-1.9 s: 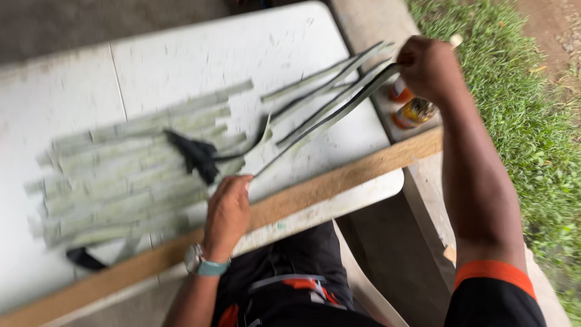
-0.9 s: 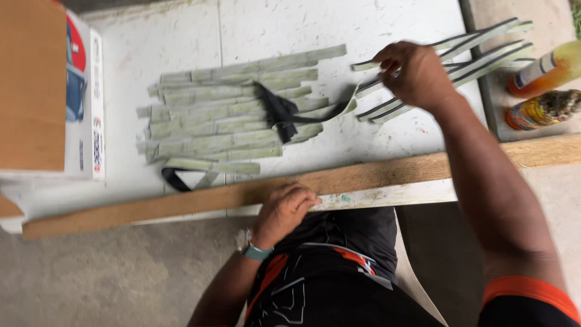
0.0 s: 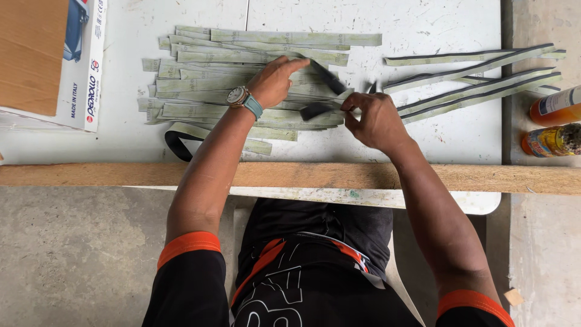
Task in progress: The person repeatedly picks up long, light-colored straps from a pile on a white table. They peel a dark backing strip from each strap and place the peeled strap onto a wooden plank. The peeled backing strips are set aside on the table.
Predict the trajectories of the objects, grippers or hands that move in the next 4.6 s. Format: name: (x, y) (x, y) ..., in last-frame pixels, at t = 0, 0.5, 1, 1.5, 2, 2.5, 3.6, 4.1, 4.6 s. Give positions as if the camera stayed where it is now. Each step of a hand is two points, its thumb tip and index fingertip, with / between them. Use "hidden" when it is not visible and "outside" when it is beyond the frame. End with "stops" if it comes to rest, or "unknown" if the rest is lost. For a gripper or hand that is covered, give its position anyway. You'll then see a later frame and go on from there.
pale green strap with black backing: (338, 100) (373, 118) (403, 107) (406, 188) (427, 181) (414, 178) (418, 172) (403, 176) (409, 178)
left hand: (289, 82)/(306, 60) (308, 73)/(309, 57) (368, 93)/(372, 64) (328, 188)/(322, 180) (358, 170)/(349, 156) (449, 174)/(459, 165) (450, 179)/(446, 177) (442, 181)/(436, 179) (428, 183)/(427, 181)
right hand: (347, 113)/(344, 108) (399, 122)/(396, 110) (405, 112)/(400, 97) (458, 181)/(460, 180) (468, 172)/(472, 168) (477, 175)/(474, 166) (490, 195)/(483, 168) (474, 209)/(465, 174) (462, 206)/(456, 178)

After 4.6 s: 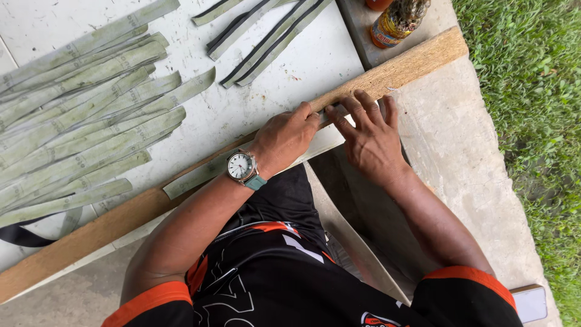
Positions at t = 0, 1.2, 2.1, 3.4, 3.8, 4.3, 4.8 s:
pale green strap with black backing: (259, 148) (272, 143) (279, 142) (277, 147) (275, 149) (271, 158) (273, 153)
left hand: (311, 127)/(310, 125) (291, 143)/(294, 133) (271, 154)/(276, 146) (241, 172)/(245, 164) (230, 177)/(232, 173) (222, 188)/(226, 177) (215, 190)/(218, 179)
right hand: (351, 135)/(332, 110) (329, 149)/(308, 122) (312, 159)/(290, 137) (279, 173)/(260, 153) (272, 177)/(253, 155) (263, 188)/(241, 164) (256, 192)/(232, 170)

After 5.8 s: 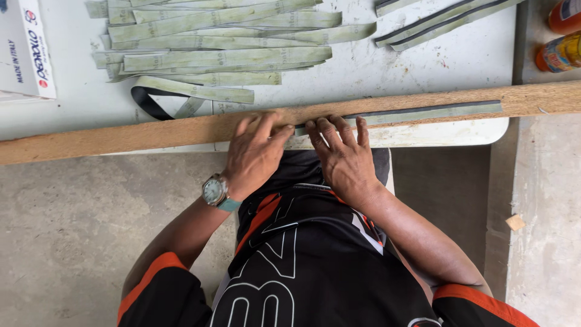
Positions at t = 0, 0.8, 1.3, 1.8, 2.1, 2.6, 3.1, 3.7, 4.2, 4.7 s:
pale green strap with black backing: (374, 119) (373, 119) (385, 114) (394, 112) (387, 108) (386, 107) (394, 111) (396, 118) (384, 124) (455, 24)
left hand: (283, 141)/(290, 128) (280, 154)/(291, 124) (276, 151)/(286, 123) (273, 151)/(281, 126) (282, 144)/(283, 122) (301, 126)/(291, 116) (307, 121)/(303, 116) (289, 130)/(282, 117) (265, 138)/(265, 119) (307, 72)/(308, 62)
right hand: (324, 150)/(310, 122) (383, 139)/(370, 111) (432, 131)/(418, 104) (465, 126)/(447, 99) (430, 131)/(426, 100) (341, 150)/(328, 113) (331, 145)/(319, 113) (446, 143)/(444, 99) (487, 117)/(493, 95) (560, 1)/(556, 6)

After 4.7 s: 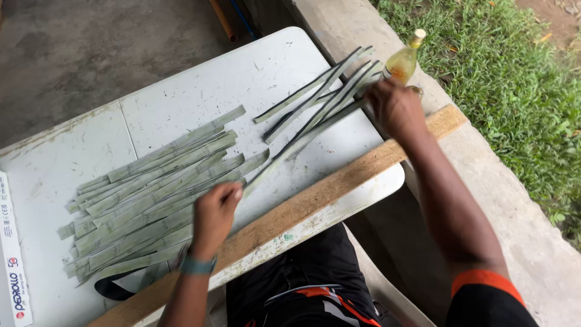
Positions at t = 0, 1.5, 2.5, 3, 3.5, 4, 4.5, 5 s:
pale green strap with black backing: (304, 139) (331, 104) stops
pale green strap with black backing: (178, 144) (160, 118) (291, 192) (297, 195) (294, 196) (291, 202) (286, 201) (288, 207)
left hand: (239, 196)/(238, 189) (186, 195)/(148, 176) (218, 234)/(216, 239) (313, 196)/(306, 187) (351, 165)/(354, 155) (349, 168)/(352, 159) (350, 170)/(346, 171) (344, 175)/(343, 171)
right hand: (368, 98)/(369, 99) (186, 91)/(186, 86) (359, 153)/(356, 148) (365, 154)/(359, 149) (366, 155)/(362, 152) (366, 159)/(364, 151) (380, 169)/(364, 147) (380, 180)/(357, 158)

